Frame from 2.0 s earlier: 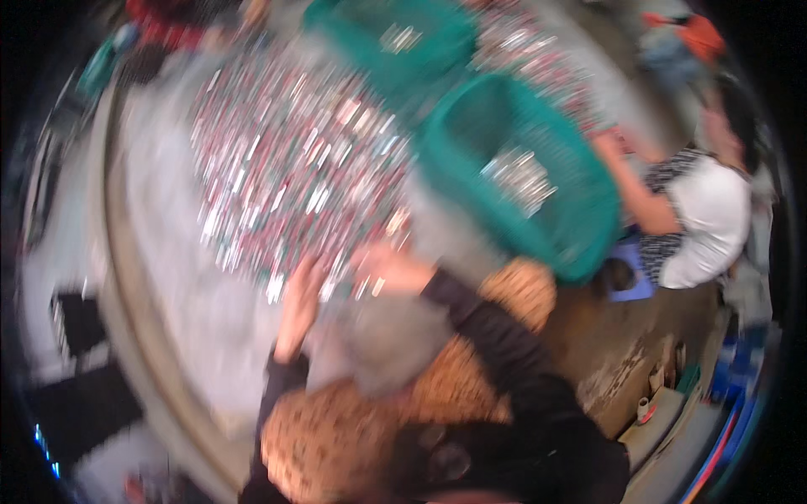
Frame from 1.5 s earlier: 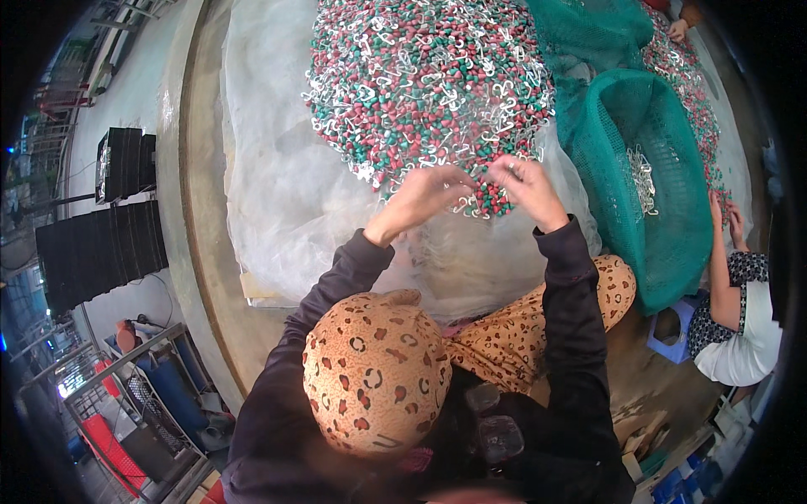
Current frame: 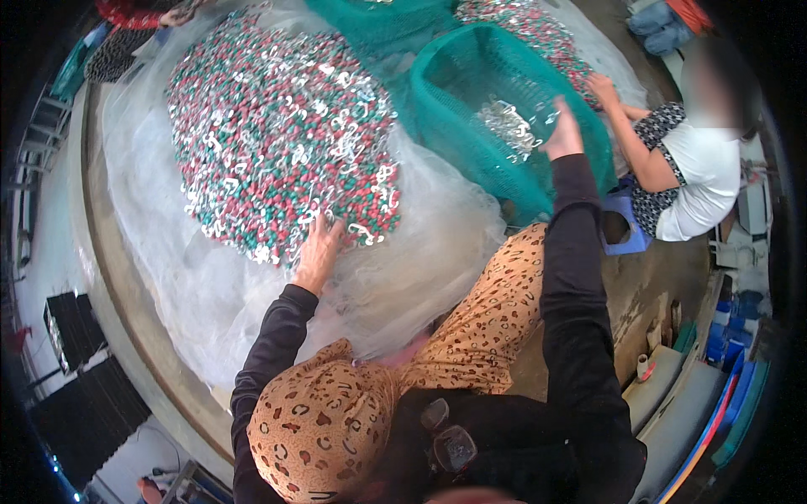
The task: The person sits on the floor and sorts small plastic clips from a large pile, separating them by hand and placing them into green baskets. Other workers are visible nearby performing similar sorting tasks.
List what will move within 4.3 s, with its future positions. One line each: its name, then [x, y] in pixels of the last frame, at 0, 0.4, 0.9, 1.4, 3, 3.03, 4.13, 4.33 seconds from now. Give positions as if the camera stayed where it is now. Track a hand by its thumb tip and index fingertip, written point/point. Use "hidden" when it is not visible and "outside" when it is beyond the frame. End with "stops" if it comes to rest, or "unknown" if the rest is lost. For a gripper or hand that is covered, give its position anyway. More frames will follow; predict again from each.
bunch of white hook clips: hidden hidden [367, 205] [368, 214] hidden hidden [357, 232] [360, 230]
left hand: [337, 238]/[340, 221] [313, 205]/[310, 200] [324, 248]/[314, 245] [306, 221]/[305, 225] [263, 232]/[273, 229] [267, 232]/[274, 233] [303, 226]/[303, 229] [259, 221]/[276, 223]
right hand: [557, 92]/[562, 106] [368, 221]/[355, 194] [356, 208]/[354, 203] [361, 214]/[348, 217] [367, 219]/[369, 196] [368, 223]/[370, 203] [350, 211]/[339, 220] [346, 213]/[340, 220]

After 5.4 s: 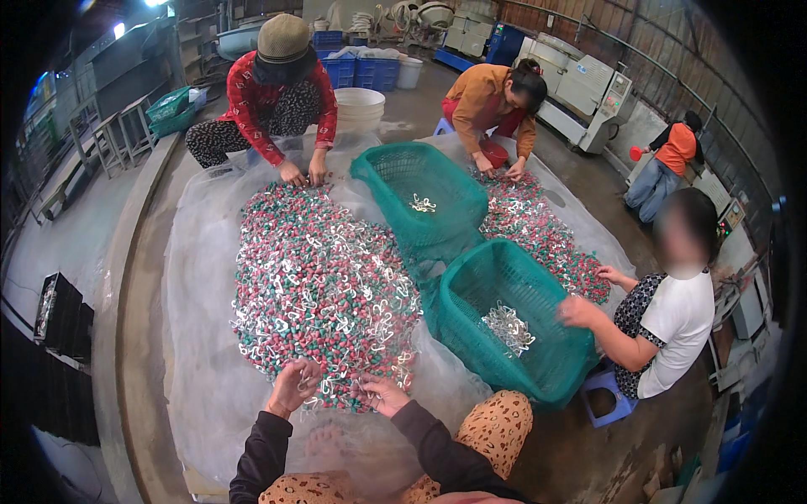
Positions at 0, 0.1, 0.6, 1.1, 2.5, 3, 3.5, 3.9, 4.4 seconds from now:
bunch of white hook clips: [369, 397] [372, 398] [374, 392] [367, 388] [374, 394] hidden hidden hidden [407, 375]
left hand: [305, 360]/[309, 372] [306, 354]/[316, 368] [313, 411]/[309, 405] [319, 402]/[315, 401] [317, 382]/[326, 384] [341, 385]/[331, 383] [323, 380]/[320, 387] [283, 380]/[302, 373] [350, 408]/[348, 405]
right hand: [364, 386]/[354, 376] [363, 388]/[353, 378] [368, 373]/[357, 373] [368, 373]/[355, 370] [361, 382]/[355, 379] [349, 381]/[348, 379] [357, 381]/[358, 373] [366, 384]/[364, 377] [411, 353]/[411, 368]

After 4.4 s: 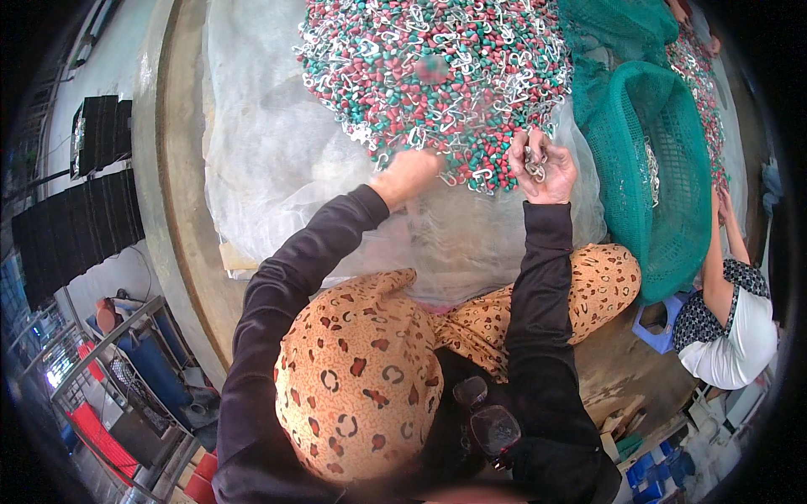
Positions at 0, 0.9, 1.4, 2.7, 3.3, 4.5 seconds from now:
bunch of white hook clips: [535, 164] [507, 163] [493, 168] [708, 200] hidden hidden
left hand: [437, 173]/[436, 167] [416, 132]/[402, 135] [414, 123]/[415, 130] [387, 139]/[360, 102] [476, 144]/[468, 131] [443, 123]/[436, 115]
right hand: [552, 137]/[543, 157] [493, 148]/[494, 158] [485, 151]/[480, 151] [727, 204]/[716, 179] [474, 160]/[482, 131] [479, 128]/[465, 116]

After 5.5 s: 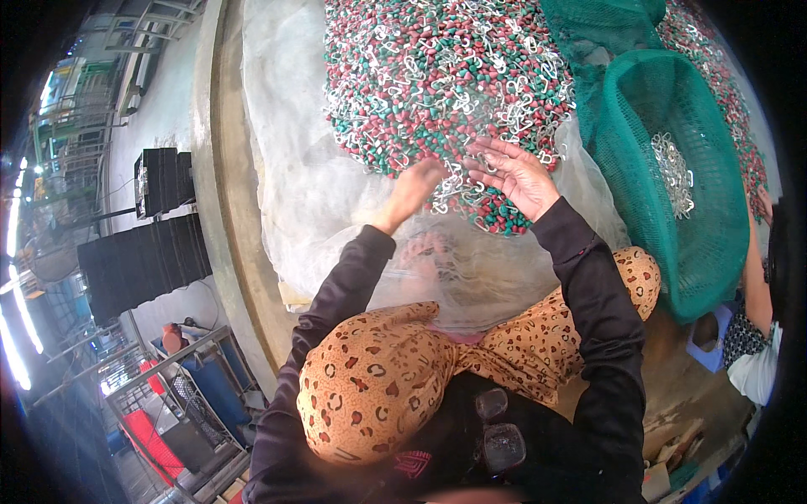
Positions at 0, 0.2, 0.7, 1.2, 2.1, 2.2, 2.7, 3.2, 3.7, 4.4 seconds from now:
bunch of white hook clips: [494, 165] [498, 163] [478, 194] [496, 194] [468, 173] [466, 180] [456, 171] [443, 194] [458, 174] hidden
left hand: [440, 181]/[442, 174] [452, 185]/[447, 178] [427, 167]/[434, 170] [440, 166]/[438, 160] [443, 175]/[445, 153] [450, 180]/[459, 158] [439, 157]/[441, 138] [439, 156]/[438, 142] [443, 177]/[446, 162] [436, 165]/[433, 157]
right hand: [491, 149]/[477, 141] [501, 145]/[485, 141] [479, 196]/[485, 194] [487, 173]/[494, 181] [463, 159]/[455, 159] [467, 154]/[456, 161] [458, 169]/[449, 158] [443, 177]/[435, 182] [450, 176]/[439, 163] [471, 163]/[460, 155]

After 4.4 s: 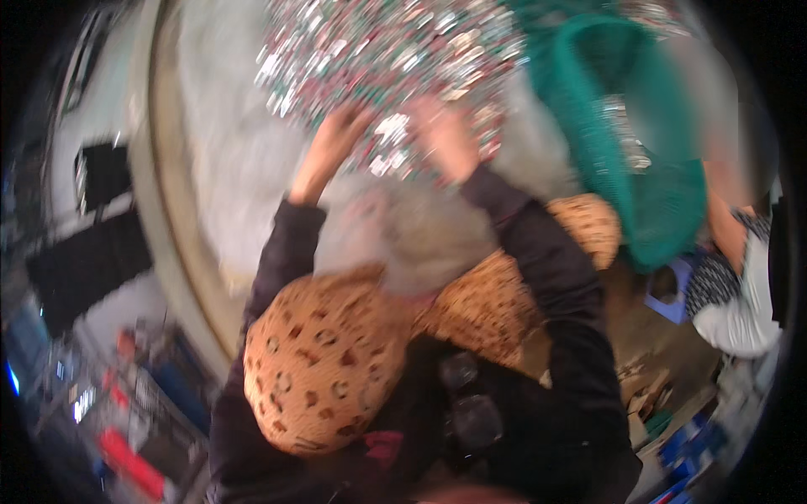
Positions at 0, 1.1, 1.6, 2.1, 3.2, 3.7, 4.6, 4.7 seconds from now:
bunch of white hook clips: hidden hidden hidden [478, 113] [441, 136] [454, 133] [442, 133] [447, 125]
left hand: [375, 123]/[372, 117] [397, 143]/[387, 127] [382, 131]/[377, 130] [382, 130]/[382, 124] [386, 126]/[388, 118] [388, 121]/[392, 113] [384, 152]/[387, 146] [379, 152]/[379, 148]
right hand: [412, 120]/[400, 113] [433, 120]/[435, 127] [435, 121]/[431, 112] [473, 96]/[459, 96] [418, 120]/[417, 117] [449, 108]/[441, 103] [452, 105]/[435, 104] [460, 99]/[442, 98]

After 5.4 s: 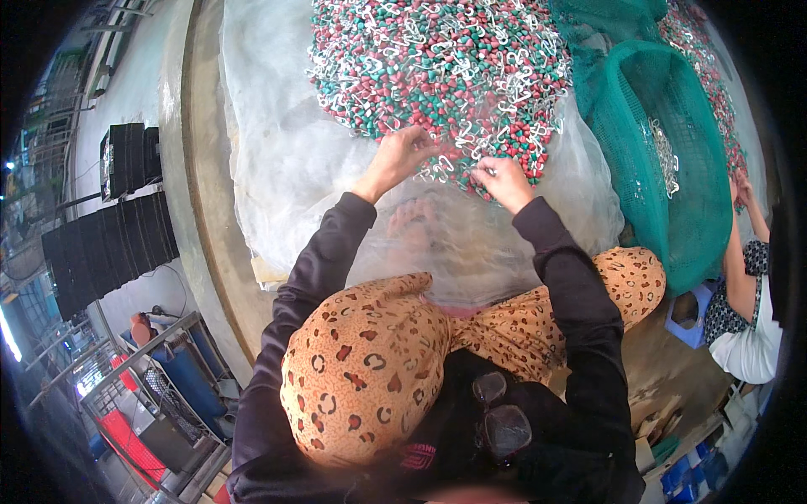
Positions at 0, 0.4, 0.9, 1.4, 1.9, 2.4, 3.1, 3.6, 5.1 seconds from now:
bunch of white hook clips: [485, 174] [518, 154] [489, 143] [504, 146] [516, 140] [521, 138] [476, 177] [438, 180] hidden
left hand: [434, 153]/[426, 144] [440, 146]/[448, 140] [415, 138]/[409, 133] [444, 154]/[444, 147] [427, 143]/[421, 139] [426, 176]/[416, 176] [409, 149]/[405, 153] [413, 179]/[405, 186] [353, 104]/[364, 110]
right hand: [474, 172]/[481, 178] [508, 135]/[488, 135] [468, 136]/[470, 146] [487, 141]/[486, 142] [502, 140]/[504, 137] [529, 111]/[510, 114] [455, 175]/[443, 169] [425, 183]/[425, 178] [441, 145]/[445, 138]

